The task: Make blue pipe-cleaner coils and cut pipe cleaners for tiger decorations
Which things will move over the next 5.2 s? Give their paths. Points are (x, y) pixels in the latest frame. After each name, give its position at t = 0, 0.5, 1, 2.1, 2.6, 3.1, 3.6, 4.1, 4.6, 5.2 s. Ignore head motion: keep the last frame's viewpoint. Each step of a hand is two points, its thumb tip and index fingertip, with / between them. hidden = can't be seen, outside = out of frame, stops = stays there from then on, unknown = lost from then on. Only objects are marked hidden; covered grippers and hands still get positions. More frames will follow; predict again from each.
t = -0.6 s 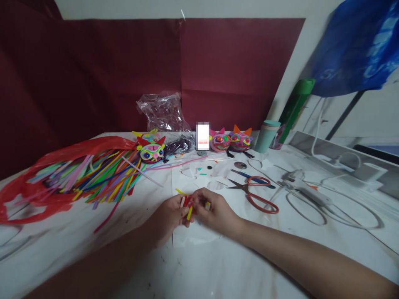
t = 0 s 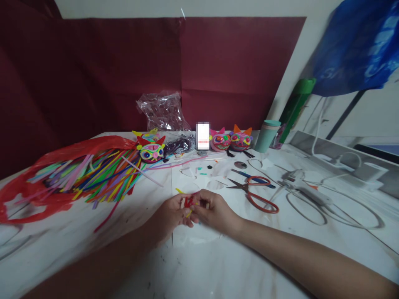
short yellow pipe cleaner piece: (189, 213) (191, 217) (197, 202) (180, 192) (188, 200) (188, 201) (189, 206) (190, 205) (170, 185) (177, 192)
short cream pipe cleaner piece: (183, 203) (187, 209) (192, 196) (177, 193) (191, 201) (189, 212) (190, 216) (190, 218) (167, 184) (173, 191)
short red pipe cleaner piece: (190, 203) (182, 196) (175, 191) hidden (161, 196) stops
short red pipe cleaner piece: (186, 203) (179, 197) (173, 193) hidden (157, 193) stops
left hand: (196, 208)/(196, 202) (188, 217)/(194, 199) (176, 201)/(181, 203) (185, 195)/(185, 201) (192, 202)/(191, 206) (194, 203)/(190, 209) (196, 207)/(194, 213) (196, 209)/(195, 216) (175, 182)/(175, 187) (183, 190)/(182, 192)
right hand: (193, 207)/(194, 210) (192, 211)/(192, 213) (195, 192)/(198, 197) (207, 207)/(212, 212) (196, 207)/(200, 213) (195, 204)/(191, 202) (195, 205)/(185, 202) (191, 204)/(188, 207) (210, 195)/(206, 199) (195, 204)/(191, 188)

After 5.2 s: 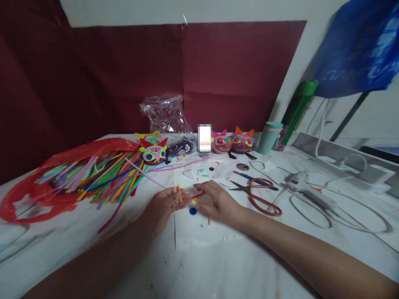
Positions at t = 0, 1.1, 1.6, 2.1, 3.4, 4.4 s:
short yellow pipe cleaner piece: (180, 194) (207, 235) (166, 182) (152, 177) (179, 206) (181, 204)
short cream pipe cleaner piece: (176, 192) (203, 234) (162, 180) hidden hidden (180, 197)
short red pipe cleaner piece: (164, 197) (164, 197) (163, 196) (163, 194) (180, 204) (184, 200)
left hand: (185, 191)/(184, 194) (207, 240)/(212, 248) (167, 179)/(169, 179) (156, 174)/(157, 172) (187, 200)/(189, 200) (187, 199)/(187, 187)
right hand: (197, 206)/(194, 190) (203, 194)/(198, 193) (194, 192)/(189, 195) (168, 190)/(168, 193) (177, 211)/(175, 190) (182, 194)/(183, 198)

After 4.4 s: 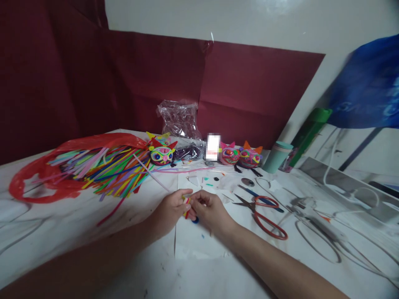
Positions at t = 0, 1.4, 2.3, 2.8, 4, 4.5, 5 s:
short yellow pipe cleaner piece: (186, 208) hidden hidden hidden hidden (175, 196) (175, 196)
short cream pipe cleaner piece: (186, 201) hidden hidden hidden hidden (174, 196) (174, 196)
short red pipe cleaner piece: (190, 205) (195, 195) (193, 198) (192, 200) (223, 178) (233, 212) (231, 208)
left hand: (195, 204)/(193, 192) (195, 205)/(192, 210) (191, 199)/(188, 208) (190, 193)/(187, 201) (195, 213)/(197, 217) (197, 219)/(201, 222) (198, 221)/(202, 224)
right hand: (189, 198)/(189, 203) (190, 198)/(191, 201) (195, 197)/(191, 204) (192, 196)/(192, 199) (223, 180)/(220, 183) (232, 212)/(223, 208) (229, 211)/(222, 206)

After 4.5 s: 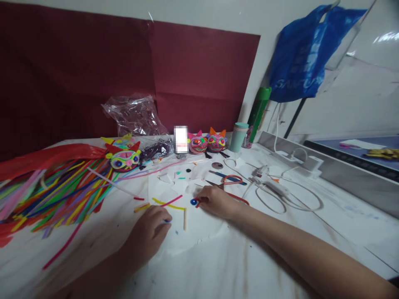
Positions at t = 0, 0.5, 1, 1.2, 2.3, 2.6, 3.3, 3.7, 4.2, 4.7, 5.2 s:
short yellow pipe cleaner piece: (142, 208) (142, 208) (142, 208) (142, 208) (142, 208) (142, 208) (142, 208) (145, 207) (153, 198) (158, 203) (161, 210)
short cream pipe cleaner piece: (142, 206) (142, 206) (142, 206) (142, 206) (142, 206) (142, 206) (142, 206) (144, 203) (148, 199) (154, 205) (155, 214)
short red pipe cleaner piece: (199, 204) (198, 203) (197, 202) (197, 202) (196, 202) (196, 203) (197, 203) (197, 203) (196, 202) (201, 199) (165, 215)
left hand: (166, 222)/(171, 223) (168, 224)/(172, 225) (161, 215)/(166, 210) (161, 214)/(164, 210) (162, 213)/(164, 210) (156, 207)/(159, 209) (138, 198)/(141, 202) (143, 206)/(143, 210) (158, 200)/(154, 211) (164, 210)/(160, 215) (166, 216)/(165, 218)
right hand: (202, 202)/(195, 200) (200, 202)/(194, 199) (198, 203)/(192, 200) (198, 203)/(192, 198) (197, 204)/(197, 202) (198, 206)/(196, 201) (200, 201)/(196, 199) (201, 201)/(197, 200) (200, 198)/(196, 197) (201, 199)/(201, 204) (168, 214)/(168, 220)

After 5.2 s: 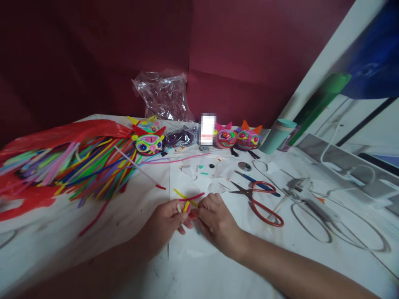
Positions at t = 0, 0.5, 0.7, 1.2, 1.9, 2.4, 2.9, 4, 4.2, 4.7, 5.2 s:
long pink pipe cleaner piece: (191, 198) (191, 198) (191, 198) (191, 198) (191, 198) (191, 198) (189, 199) (191, 194) (192, 191) (196, 184) (194, 187)
long yellow pipe cleaner piece: (185, 198) (185, 198) (185, 198) (185, 198) (185, 198) (185, 198) (185, 198) (187, 195) (189, 192) (196, 188) (190, 190)
short yellow pipe cleaner piece: (186, 207) (188, 208) (188, 210) (190, 211) (158, 207) (152, 204) stops
short cream pipe cleaner piece: (179, 208) (180, 209) (181, 210) (181, 212) (164, 205) (154, 201) (154, 201) (154, 201) (154, 201) (154, 201) hidden
short red pipe cleaner piece: (191, 214) (193, 211) (195, 213) (194, 216) (159, 211) (152, 209) stops
short red pipe cleaner piece: (161, 187) (161, 187) (161, 187) (161, 187) (161, 187) (161, 187) (153, 170) (154, 175) (155, 175) (156, 176) (169, 187)
left hand: (191, 215)/(189, 215) (190, 215)/(189, 217) (191, 216)/(189, 220) (196, 218)/(190, 226) (149, 206)/(147, 209) (157, 185)/(160, 187) (153, 173)/(154, 173) (159, 177)/(158, 180) (159, 178)/(159, 180) (161, 178)/(160, 181) (176, 192)/(173, 193)
right hand: (195, 214)/(192, 218) (196, 209)/(201, 219) (198, 206)/(198, 214) (197, 212)/(197, 219) (208, 192)/(205, 196) (211, 187)/(209, 190) (206, 199)/(200, 200) (199, 199)/(196, 203) (199, 197)/(199, 202) (196, 192)/(196, 194) (195, 191)/(197, 198)

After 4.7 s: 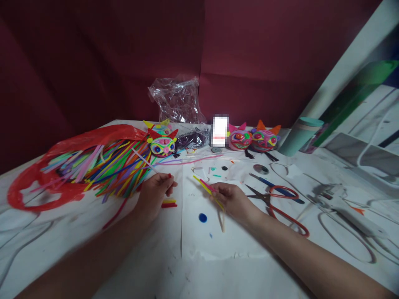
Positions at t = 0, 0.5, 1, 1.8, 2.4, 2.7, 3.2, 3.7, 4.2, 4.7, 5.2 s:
long pink pipe cleaner piece: (208, 186) (206, 189) (199, 200) (205, 221) (201, 243) (201, 240) (195, 239) (195, 235) (194, 230) (202, 243) (199, 245)
long yellow pipe cleaner piece: (208, 190) (203, 191) (196, 202) (203, 231) (197, 248) (198, 248) (190, 246) (191, 242) (189, 237) (195, 250) (194, 249)
long cream pipe cleaner piece: (223, 221) (221, 218) (217, 218) (225, 261) (225, 261) (225, 261) (225, 261) (225, 261) (213, 255) (206, 216) (203, 218)
short red pipe cleaner piece: (170, 176) (182, 188) (182, 189) (191, 199) (196, 208) (197, 209) (197, 207) (195, 205) (192, 202) (200, 214) (198, 210)
left hand: (174, 179)/(174, 182) (190, 193)/(186, 194) (189, 193)/(188, 192) (198, 205)/(196, 207) (203, 216)/(197, 217) (204, 218)/(200, 218) (203, 215)/(201, 222) (200, 212)/(198, 217) (200, 208)/(197, 213) (205, 220)/(203, 225) (205, 216)/(201, 223)
right hand: (209, 194)/(209, 195) (208, 193)/(210, 200) (202, 202)/(203, 212) (201, 220)/(203, 227) (200, 209)/(204, 212) (200, 210)/(203, 212) (202, 212)/(191, 207) (206, 213)/(201, 215) (219, 246)/(221, 257) (202, 226)/(206, 232) (210, 217)/(205, 216)

